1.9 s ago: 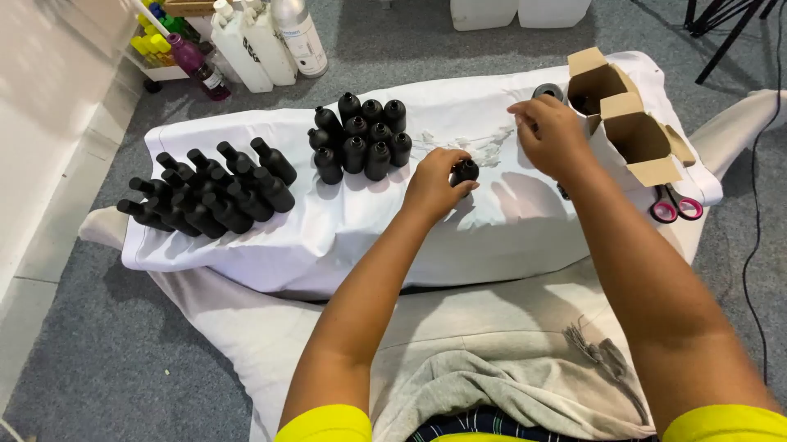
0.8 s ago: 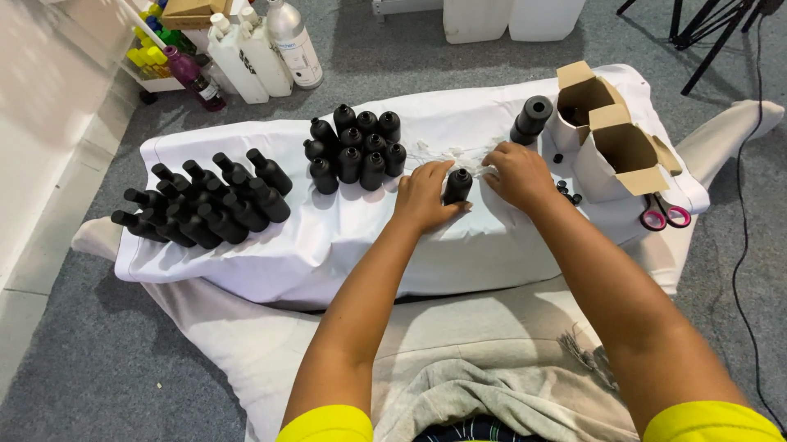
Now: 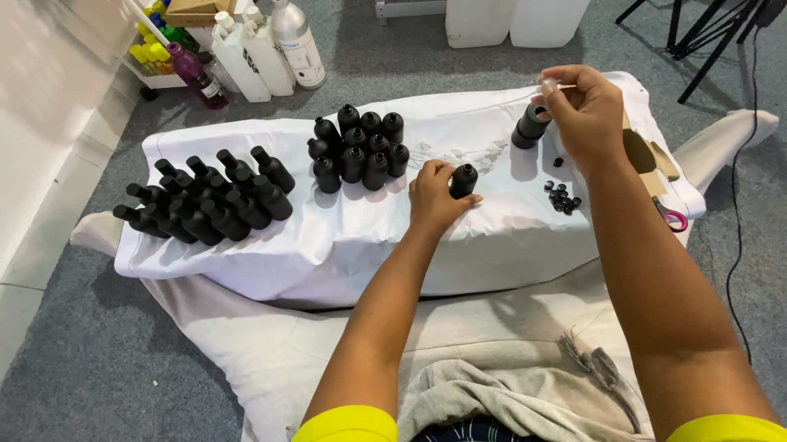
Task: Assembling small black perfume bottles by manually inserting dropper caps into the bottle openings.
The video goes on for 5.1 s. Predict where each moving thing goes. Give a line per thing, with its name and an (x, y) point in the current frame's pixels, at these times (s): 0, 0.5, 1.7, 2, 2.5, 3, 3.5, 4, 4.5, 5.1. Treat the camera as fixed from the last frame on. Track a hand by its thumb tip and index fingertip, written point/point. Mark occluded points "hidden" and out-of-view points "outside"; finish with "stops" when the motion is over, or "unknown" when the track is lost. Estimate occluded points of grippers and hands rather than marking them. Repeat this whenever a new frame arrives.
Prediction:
clear spray pump with dip tube: (545, 87) (541, 101) (517, 94) (498, 89) (488, 119) (485, 125) (483, 135) (475, 144) (471, 154) (472, 153)
right hand: (544, 84)/(543, 77) (538, 99)/(538, 93) (514, 87)/(522, 92) (494, 82)/(506, 79) (484, 118)/(490, 108) (488, 125)/(485, 114) (481, 135)/(480, 124) (475, 141)/(473, 132) (470, 153)/(467, 143) (474, 150)/(471, 141)

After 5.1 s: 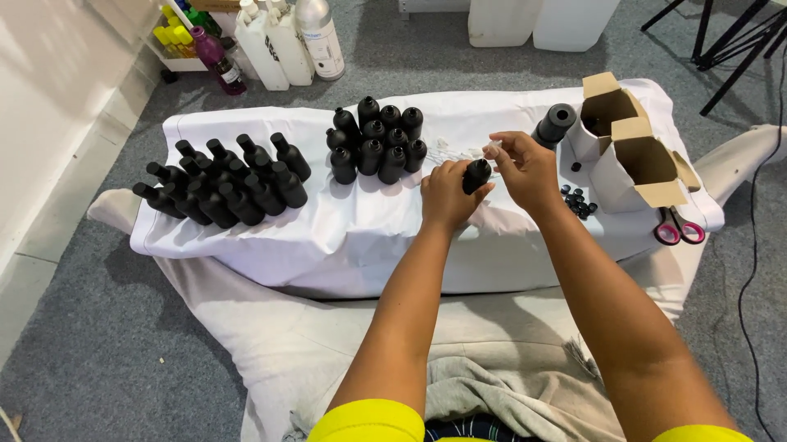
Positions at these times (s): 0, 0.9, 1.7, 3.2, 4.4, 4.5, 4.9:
right hand: (493, 149)/(491, 139) (488, 154)/(486, 145) (487, 160)/(487, 151) (486, 156)/(485, 150) (485, 162)/(485, 156) stops

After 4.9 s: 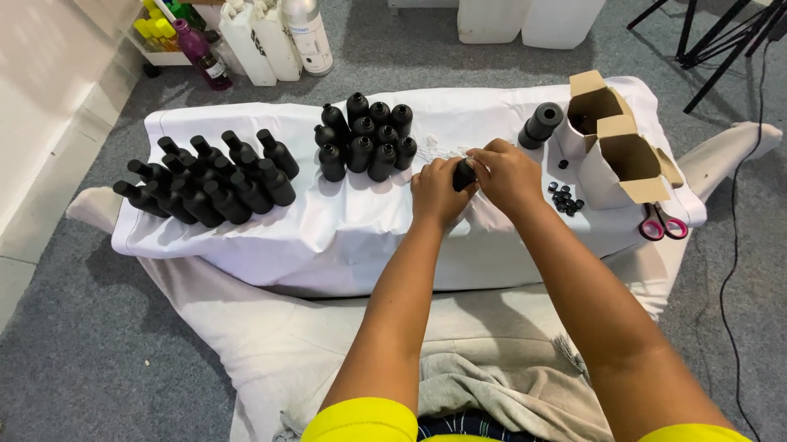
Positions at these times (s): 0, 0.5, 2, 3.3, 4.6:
left hand: (469, 189)/(463, 165) (478, 181)/(464, 147) (476, 175)/(467, 157) stops
right hand: (475, 163)/(472, 157) (473, 164)/(473, 157) (571, 115)/(563, 118) (573, 122)/(563, 127) (575, 129)/(583, 131)

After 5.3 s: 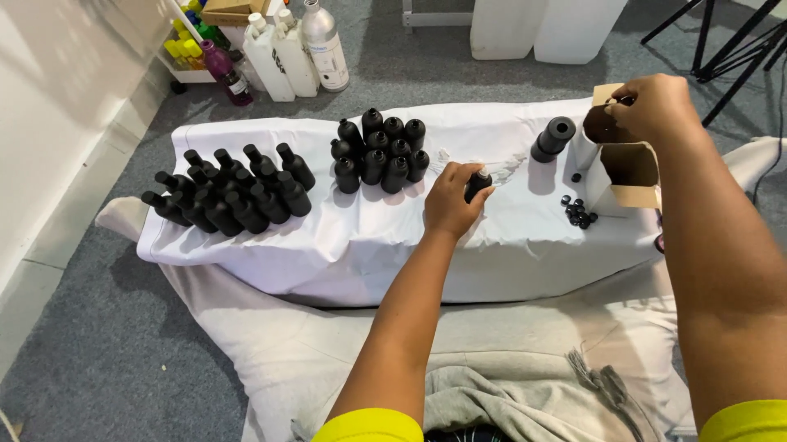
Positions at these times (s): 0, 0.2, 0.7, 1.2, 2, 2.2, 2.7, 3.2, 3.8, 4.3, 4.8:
small black collar cap: (626, 101) (629, 104) (621, 89) (521, 126) (512, 151) (502, 160) (486, 168) (484, 172) stops
right hand: (612, 107)/(617, 99) (613, 113)/(619, 104) (609, 95)/(613, 91) (514, 132)/(524, 125) (511, 155)/(510, 144) (499, 164)/(503, 153) (481, 170)/(486, 158) (487, 172)/(487, 161) (492, 171)/(487, 164) stops

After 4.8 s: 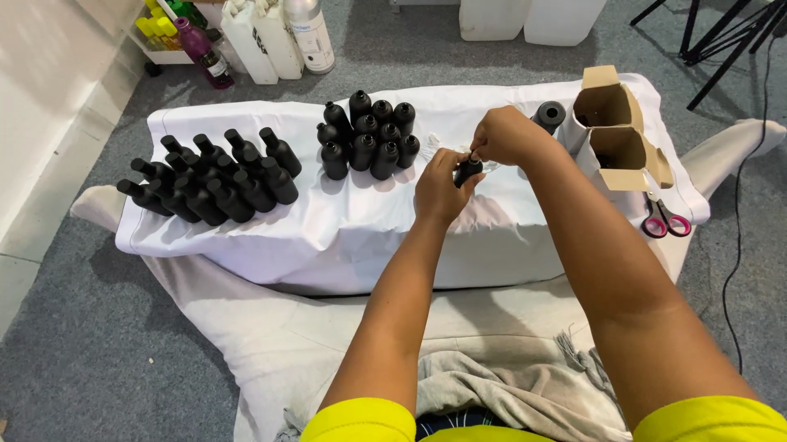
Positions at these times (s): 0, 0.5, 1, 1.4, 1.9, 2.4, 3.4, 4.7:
black cylindrical cap pressing tool: (546, 119) (546, 119) (546, 119) (546, 119) (546, 119) (533, 124) (567, 90) (481, 134)
left hand: (478, 178)/(465, 161) (478, 180)/(470, 158) (473, 168)/(472, 157) (475, 157)/(472, 157) (476, 159)/(472, 159) (483, 158)/(469, 158) (478, 160)/(467, 157) (474, 167)/(462, 170)
right hand: (481, 155)/(474, 149) (481, 157)/(477, 154) (479, 155)/(479, 153) (481, 152)/(482, 151) (480, 156)/(483, 154) (529, 124)/(528, 95) (604, 42)/(588, 66) (484, 108)/(490, 105)

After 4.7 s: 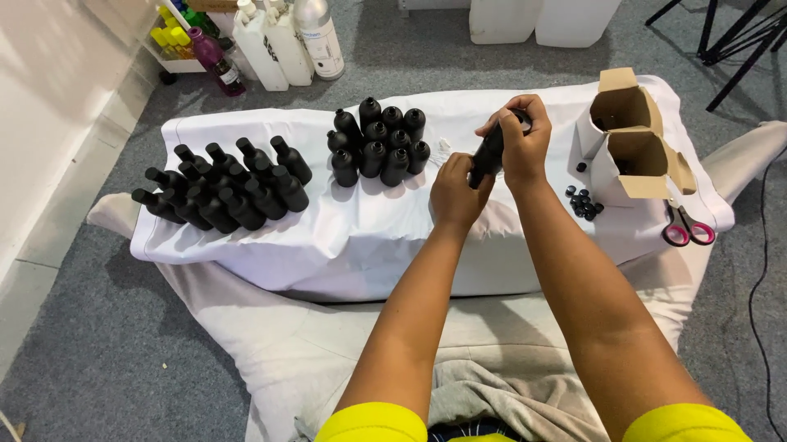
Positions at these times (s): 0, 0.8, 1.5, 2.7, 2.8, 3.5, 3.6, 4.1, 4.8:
left hand: (489, 174)/(476, 177) (498, 177)/(485, 174) (510, 174)/(497, 171) (503, 180)/(497, 173) stops
right hand: (500, 114)/(505, 112) (488, 89)/(507, 90) (483, 101)/(493, 95) (487, 111)/(495, 101) (489, 110)/(497, 102) (485, 107)/(495, 100) (488, 108)/(498, 100) (492, 107)/(503, 101) (495, 108)/(507, 102)

